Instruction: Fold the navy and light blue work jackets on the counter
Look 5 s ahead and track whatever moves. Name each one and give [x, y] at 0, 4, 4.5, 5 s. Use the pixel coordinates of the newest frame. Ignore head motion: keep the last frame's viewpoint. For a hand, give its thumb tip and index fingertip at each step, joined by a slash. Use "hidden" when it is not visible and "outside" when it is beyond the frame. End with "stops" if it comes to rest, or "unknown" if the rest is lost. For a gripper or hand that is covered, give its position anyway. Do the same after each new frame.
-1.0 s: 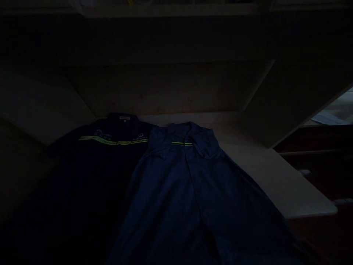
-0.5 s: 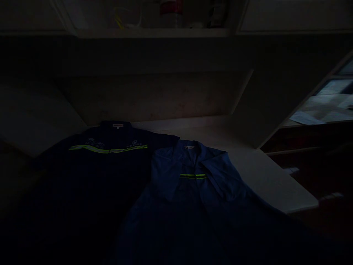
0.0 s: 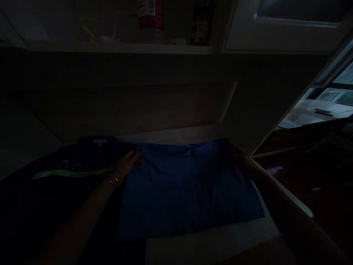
light blue work jacket: [189, 190] [209, 155] stops
navy work jacket with thin reflective stripes: [63, 202] hidden [162, 205] [162, 201]

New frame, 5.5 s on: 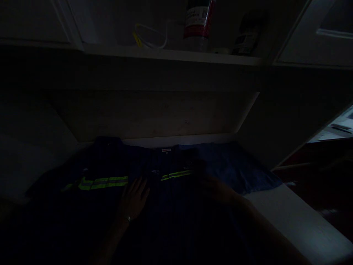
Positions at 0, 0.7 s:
navy work jacket with thin reflective stripes: [179, 210] [173, 206]
right hand: [205, 189]/[199, 179] [189, 169]/[195, 160]

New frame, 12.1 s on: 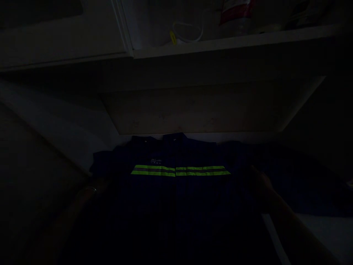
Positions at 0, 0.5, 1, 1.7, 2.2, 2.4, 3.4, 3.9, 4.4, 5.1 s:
navy work jacket with wide reflective stripes: hidden hidden [175, 209] [176, 204] [172, 205] [174, 206] [165, 210] [166, 207] [171, 212] [175, 208]

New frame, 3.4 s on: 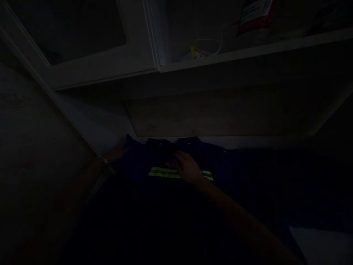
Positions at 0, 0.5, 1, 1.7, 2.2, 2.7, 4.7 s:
navy work jacket with wide reflective stripes: [182, 210] [182, 208] [188, 213] [191, 210] [198, 210] [200, 208] hidden
right hand: [175, 162]/[173, 155] [160, 178]/[158, 173] [228, 198]/[221, 194] [254, 201]/[248, 199] stops

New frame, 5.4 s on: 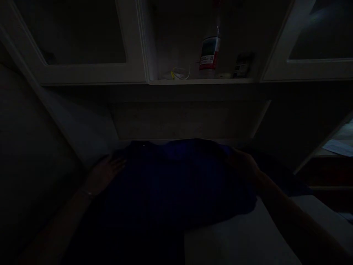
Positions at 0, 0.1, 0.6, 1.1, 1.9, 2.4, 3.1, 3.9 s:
navy work jacket with wide reflective stripes: [179, 184] [177, 179] [183, 189] [186, 187] [212, 164] [218, 167] [221, 169] [218, 167]
left hand: [114, 156]/[120, 155] [123, 152]/[128, 152] [118, 195]/[120, 196] [137, 191]/[133, 194] [179, 152]/[174, 152] [194, 172]/[191, 170] [174, 253]/[173, 239] [166, 237]/[167, 246]
right hand: [225, 165]/[221, 162] [215, 155]/[210, 152] unknown

